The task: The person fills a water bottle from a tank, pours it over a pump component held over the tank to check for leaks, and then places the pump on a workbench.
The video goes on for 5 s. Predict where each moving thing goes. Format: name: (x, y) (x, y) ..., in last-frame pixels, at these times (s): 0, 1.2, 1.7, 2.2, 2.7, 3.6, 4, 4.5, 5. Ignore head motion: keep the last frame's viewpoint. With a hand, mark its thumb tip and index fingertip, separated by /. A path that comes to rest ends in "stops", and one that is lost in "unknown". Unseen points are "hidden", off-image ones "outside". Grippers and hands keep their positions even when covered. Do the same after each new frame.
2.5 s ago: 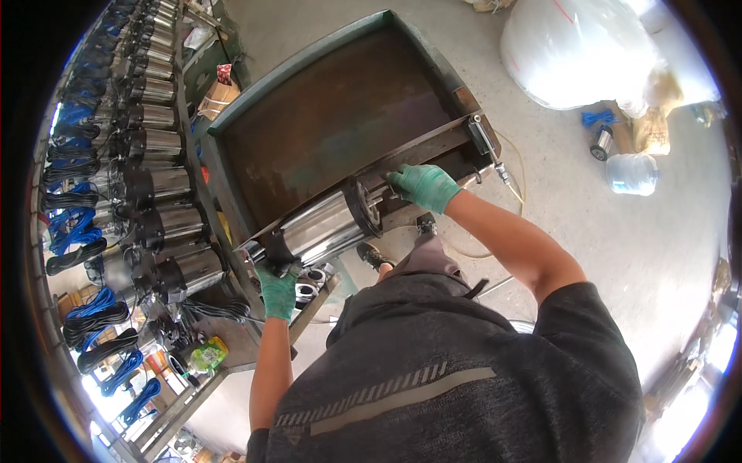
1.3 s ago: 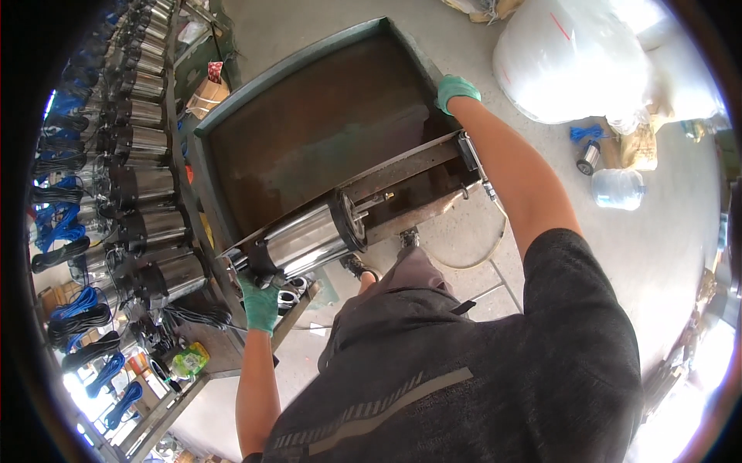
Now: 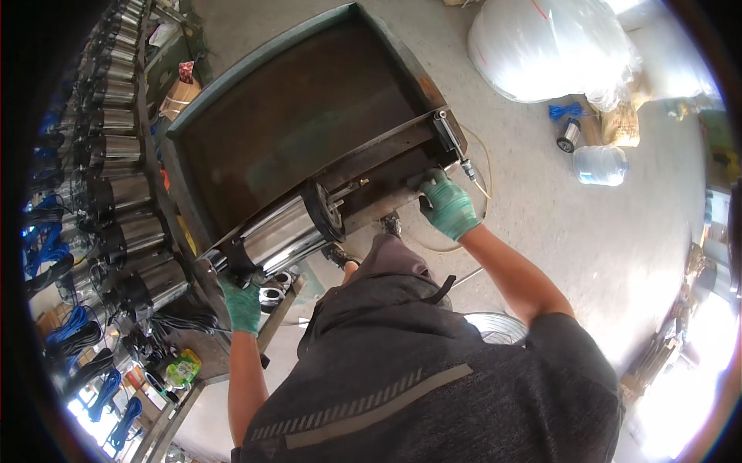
chrome air chuck with yellow hose: (453, 141) (453, 141) (453, 141) (449, 135) (417, 197) (389, 202) stops
metal hook with dark handle: (422, 189) (434, 198) (436, 202) hidden hidden hidden hidden hidden hidden
right hand: (428, 200)/(417, 184) (444, 199)/(451, 198) (436, 202)/(444, 198) (444, 145)/(458, 128) (389, 167)/(383, 165) (374, 161)/(361, 167) (374, 161)/(361, 165) (373, 166)/(362, 171) (373, 167)/(367, 173)

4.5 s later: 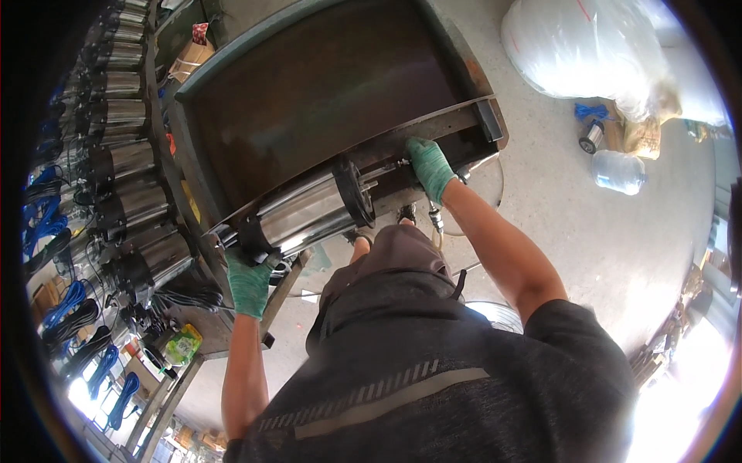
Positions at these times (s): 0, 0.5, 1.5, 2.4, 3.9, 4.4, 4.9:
chrome air chuck with yellow hose: (422, 188) (422, 188) (503, 130) (497, 136) stops
left hand: (279, 256)/(247, 240) (276, 256)/(247, 238) (286, 246)/(256, 236) (229, 242)/(234, 234) (258, 243)/(244, 223) (254, 257)/(249, 237) (251, 248)/(255, 240)
right hand: (405, 145)/(392, 149) (406, 147)/(397, 152) (490, 103)/(500, 95) (322, 171)/(333, 159) stops

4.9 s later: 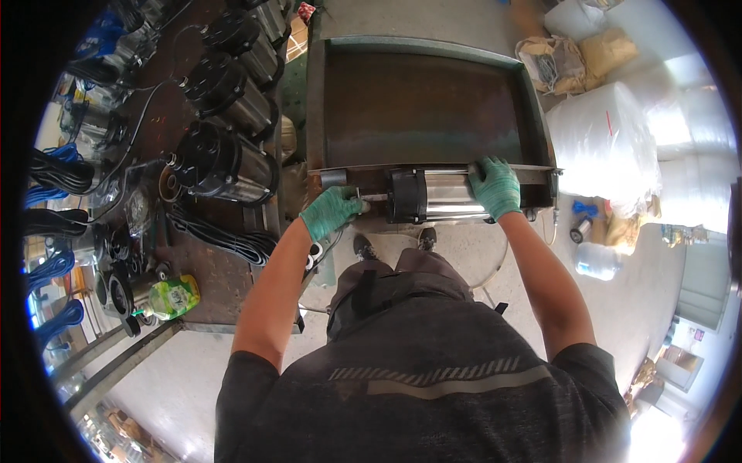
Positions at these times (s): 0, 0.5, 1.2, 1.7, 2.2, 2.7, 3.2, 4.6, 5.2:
steel pump motor with black end caps: (441, 194) (442, 194) (452, 195) (460, 196) (462, 197) (453, 195) (449, 194) (487, 198) (512, 197)
chrome air chuck with yellow hose: (556, 193) (556, 193) (556, 193) (556, 193) (556, 193) (556, 193) (556, 193) (556, 193) (557, 217)
left hand: (367, 207)/(362, 205) (360, 207)/(359, 188) (349, 172)/(355, 197) (359, 215)/(358, 202) (352, 219)/(355, 206) (359, 193)/(369, 197) (355, 211)/(342, 205) (338, 215)/(329, 200) (366, 269)/(360, 262)
right hand: (474, 167)/(478, 163) (474, 167)/(479, 165) (471, 169)/(476, 165) (470, 168)/(475, 168) (468, 169)/(474, 170) (469, 170)/(473, 173) (472, 167)/(478, 168) (537, 185)/(542, 183) (553, 221)/(551, 232)

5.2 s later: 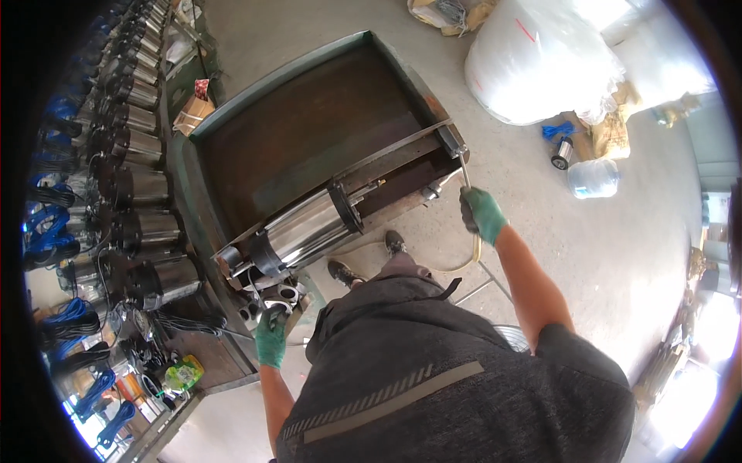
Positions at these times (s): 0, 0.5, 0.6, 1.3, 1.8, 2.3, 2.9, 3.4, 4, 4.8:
chrome air chuck with yellow hose: (466, 179) (360, 240) (354, 239) (368, 206) (304, 256) (250, 305) (235, 301) (237, 302) (237, 304) (450, 202)
left hand: (283, 314)/(279, 309) (323, 234)/(329, 213) (331, 235)/(342, 219) (306, 164)/(347, 200) (282, 230)/(277, 226) (222, 275)/(232, 278) (226, 266)/(234, 276) (230, 267)/(236, 273) (221, 270)/(231, 274) (357, 215)/(331, 183)
right hand: (462, 186)/(464, 200) (372, 256)/(377, 258) (372, 261)/(371, 258) (391, 238)/(397, 257) (325, 270)/(322, 253) (335, 203)/(332, 190) (335, 199)/(327, 190) (333, 197)/(326, 190) (331, 198)/(325, 190) (443, 210)/(435, 173)

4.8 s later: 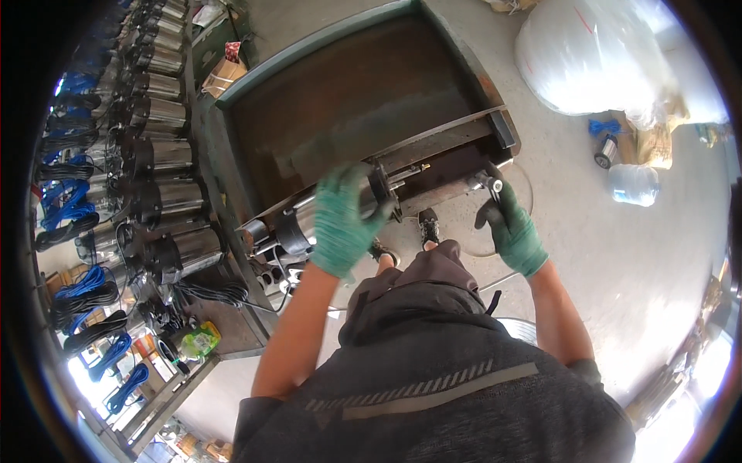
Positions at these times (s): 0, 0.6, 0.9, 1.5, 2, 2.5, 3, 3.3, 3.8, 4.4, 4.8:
steel pump motor with black end caps: (330, 212) (332, 210) (334, 209) (338, 208) (334, 209) (332, 212) (335, 210) (338, 211) (338, 211) (318, 220) (303, 223)
chrome air chuck with yellow hose: (501, 206) (457, 193) (448, 192) (449, 192) (516, 138) stops
metal hook with dark handle: hidden hidden hidden hidden hidden hidden (487, 181) (541, 219) (444, 193) (404, 167) (391, 154)
left hand: (395, 205)/(369, 167) (373, 229)/(349, 169) (376, 229)/(352, 169) (382, 228)/(358, 168) (377, 228)/(352, 169) (370, 228)/(349, 169) (376, 226)/(354, 168) (311, 252)/(285, 237) (293, 283)/(290, 278) (253, 276)/(269, 283) (234, 282)/(247, 289)
right hand: (489, 209)/(486, 167) (435, 158)/(432, 152) (437, 155)/(426, 158) (433, 153)/(426, 159) (509, 129)/(509, 122) (491, 159)/(494, 152) (492, 195)/(489, 183) (555, 218)/(557, 220) (472, 155)/(482, 167) (403, 122)/(412, 136) (390, 102)/(398, 112)

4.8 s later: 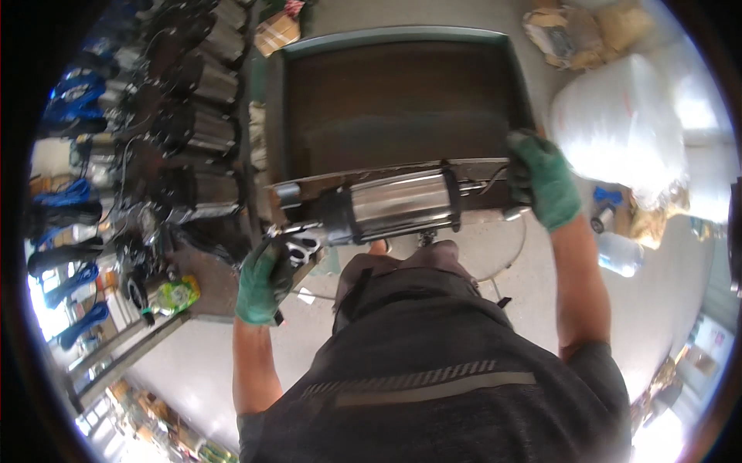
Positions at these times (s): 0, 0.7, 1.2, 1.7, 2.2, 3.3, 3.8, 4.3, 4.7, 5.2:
steel pump motor with black end caps: (392, 205) (395, 108) (395, 119) (395, 126) (395, 126) (400, 126) (401, 127) (399, 125) (404, 123) (406, 125)
metal hook with dark handle: (496, 176) (490, 95) (468, 101) (459, 114) (461, 129) (470, 125) stops
left hand: (276, 241)/(286, 253) (282, 120)/(286, 133) (319, 130)/(318, 139) (314, 150)/(311, 148) (315, 152)/(306, 157) (312, 152)/(304, 155) (312, 153)/(305, 156) (311, 152)/(304, 154) (309, 152)/(302, 157) (305, 151)/(296, 153)
right hand: (515, 135)/(515, 145) (499, 59)/(504, 69) (464, 76)/(464, 81) (460, 98)/(464, 101) (468, 131)/(472, 129) (475, 125)/(478, 128) stops

